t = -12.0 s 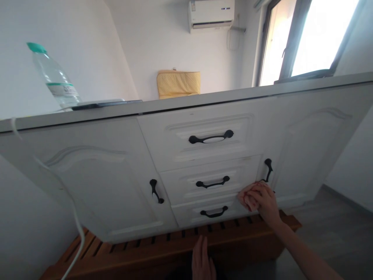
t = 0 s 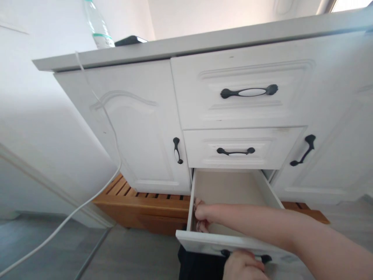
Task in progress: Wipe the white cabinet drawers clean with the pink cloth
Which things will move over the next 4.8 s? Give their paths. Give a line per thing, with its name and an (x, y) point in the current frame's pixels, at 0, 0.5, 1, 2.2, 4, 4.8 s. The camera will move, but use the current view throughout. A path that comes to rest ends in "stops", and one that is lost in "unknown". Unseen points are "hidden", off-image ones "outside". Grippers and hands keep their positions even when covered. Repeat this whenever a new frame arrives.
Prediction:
pink cloth: hidden (195, 211) (180, 223) (287, 258) (204, 190) (260, 187)
white drawer with black handle: hidden hidden (241, 249) (232, 195) (229, 182) (229, 182)

